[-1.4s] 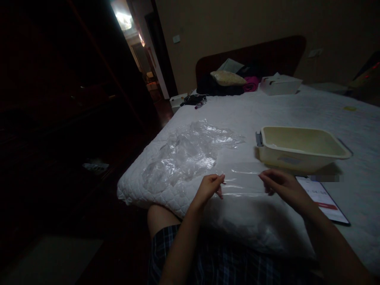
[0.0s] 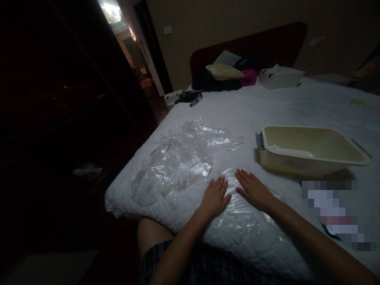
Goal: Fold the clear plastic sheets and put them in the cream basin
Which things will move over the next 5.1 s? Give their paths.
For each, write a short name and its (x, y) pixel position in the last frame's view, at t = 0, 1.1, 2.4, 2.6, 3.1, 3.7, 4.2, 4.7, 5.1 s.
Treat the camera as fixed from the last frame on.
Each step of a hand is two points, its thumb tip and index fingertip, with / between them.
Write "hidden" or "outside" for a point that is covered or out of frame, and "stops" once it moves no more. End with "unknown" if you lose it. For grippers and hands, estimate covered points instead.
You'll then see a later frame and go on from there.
clear plastic sheet: (245, 201) (250, 198) (247, 202) (246, 201) (247, 198) (249, 199) (248, 198) (247, 197) (247, 193)
left hand: (232, 196)/(229, 182) (234, 192)/(230, 179) (229, 193)/(227, 181) (222, 192)/(225, 184) (222, 205)/(228, 204) (220, 208)/(227, 207) (219, 212)/(227, 208) (223, 209)/(226, 206) (224, 206)/(226, 206)
right hand: (236, 190)/(233, 175) (246, 179)/(241, 167) (250, 189)/(245, 183) (253, 188)/(247, 182) (239, 209)/(233, 201) (229, 225)/(223, 223) (230, 219)/(225, 219) (233, 207)/(229, 199) (234, 202)/(231, 193)

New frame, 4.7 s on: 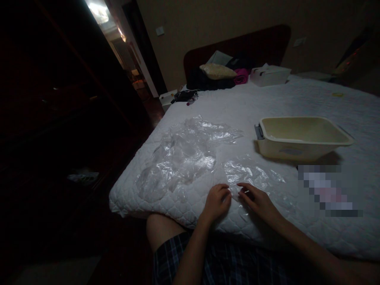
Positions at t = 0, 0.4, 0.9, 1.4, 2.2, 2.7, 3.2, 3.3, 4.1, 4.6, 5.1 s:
left hand: (231, 196)/(233, 193) (231, 193)/(232, 194) (234, 197)/(235, 195) (235, 198)/(235, 196) (233, 199)/(236, 194) (237, 203)/(240, 199) stops
right hand: (241, 192)/(236, 186) (241, 188)/(237, 181) (240, 188)/(239, 191) (238, 188)/(236, 191) (254, 209)/(246, 204) (252, 222)/(243, 217) (257, 221)/(244, 218) (256, 219)/(244, 217) (246, 185)/(243, 183) (244, 180)/(240, 176) (241, 180)/(238, 181)

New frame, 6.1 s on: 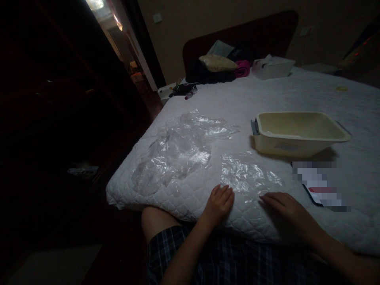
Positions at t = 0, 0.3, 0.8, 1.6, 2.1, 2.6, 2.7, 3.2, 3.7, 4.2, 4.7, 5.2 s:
left hand: (232, 200)/(236, 196) (240, 201)/(242, 195) (240, 203)/(242, 196) (240, 204)/(242, 197) (240, 204)/(242, 197) (240, 204)/(242, 197) (240, 204)/(242, 198) (239, 203)/(241, 199) (241, 205)/(244, 201) (252, 204)/(255, 195) stops
right hand: (270, 204)/(260, 199) (267, 210)/(254, 205) (261, 204)/(251, 199) (249, 181)/(246, 178) (249, 175)/(247, 174) (242, 180)/(238, 180) (241, 179)/(238, 180) (261, 178)/(255, 175) (284, 202)/(276, 196) (278, 197)/(267, 191) (269, 191)/(263, 189) (256, 185)/(252, 181)

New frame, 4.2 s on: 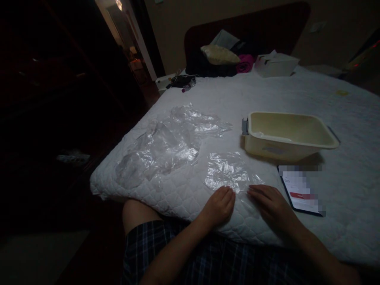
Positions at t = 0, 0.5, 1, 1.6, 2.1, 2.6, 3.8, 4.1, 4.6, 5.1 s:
left hand: (232, 204)/(236, 195) (233, 205)/(236, 198) (233, 205)/(237, 197) (233, 206)/(237, 198) (233, 206)/(237, 197) (234, 206)/(238, 198) (234, 206)/(237, 199) (234, 206)/(237, 199) (233, 206)/(237, 199) (243, 202)/(244, 190)
right hand: (257, 200)/(248, 193) (249, 193)/(245, 190) (238, 186)/(235, 181) (245, 194)/(238, 184) (249, 199)/(243, 196) (245, 191)/(243, 182) (236, 188)/(229, 184) (237, 187)/(230, 184) (259, 186)/(255, 181) (267, 185)/(270, 182)

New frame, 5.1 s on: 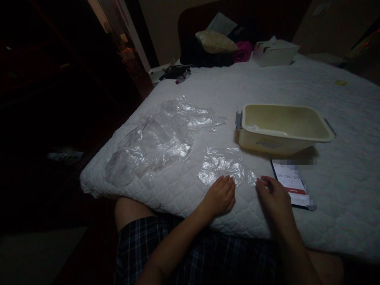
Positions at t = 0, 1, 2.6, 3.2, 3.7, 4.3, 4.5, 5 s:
left hand: (235, 198)/(237, 185) (235, 198)/(236, 185) (206, 162)/(205, 164) (209, 161)/(208, 160) stops
right hand: (259, 180)/(262, 177) (248, 174)/(244, 170) (244, 160)/(243, 162) stops

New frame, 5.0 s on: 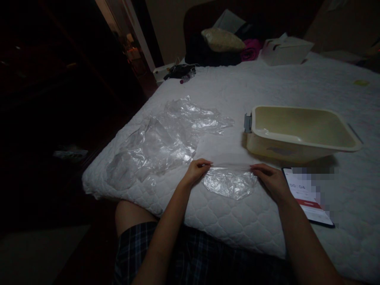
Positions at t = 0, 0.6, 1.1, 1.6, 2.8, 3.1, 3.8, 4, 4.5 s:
clear plastic sheet: (230, 180) (231, 180) (231, 180) (229, 178) (229, 179) (229, 179) (231, 186) (230, 186) (223, 187)
left hand: (211, 167)/(212, 164) (210, 168)/(212, 166) (212, 167)/(212, 164) (209, 167)/(208, 163) (214, 173)/(210, 172) (214, 177)/(211, 173) (211, 178)/(212, 175) (210, 178)/(212, 176) (208, 179)/(213, 177)
right hand: (253, 170)/(251, 168) (255, 170)/(251, 170) (264, 170)/(264, 167) (268, 172)/(264, 172) (248, 176)/(249, 179) (246, 177)/(246, 178) (247, 183)/(248, 179) (251, 188)/(249, 176) (222, 198)/(223, 179)

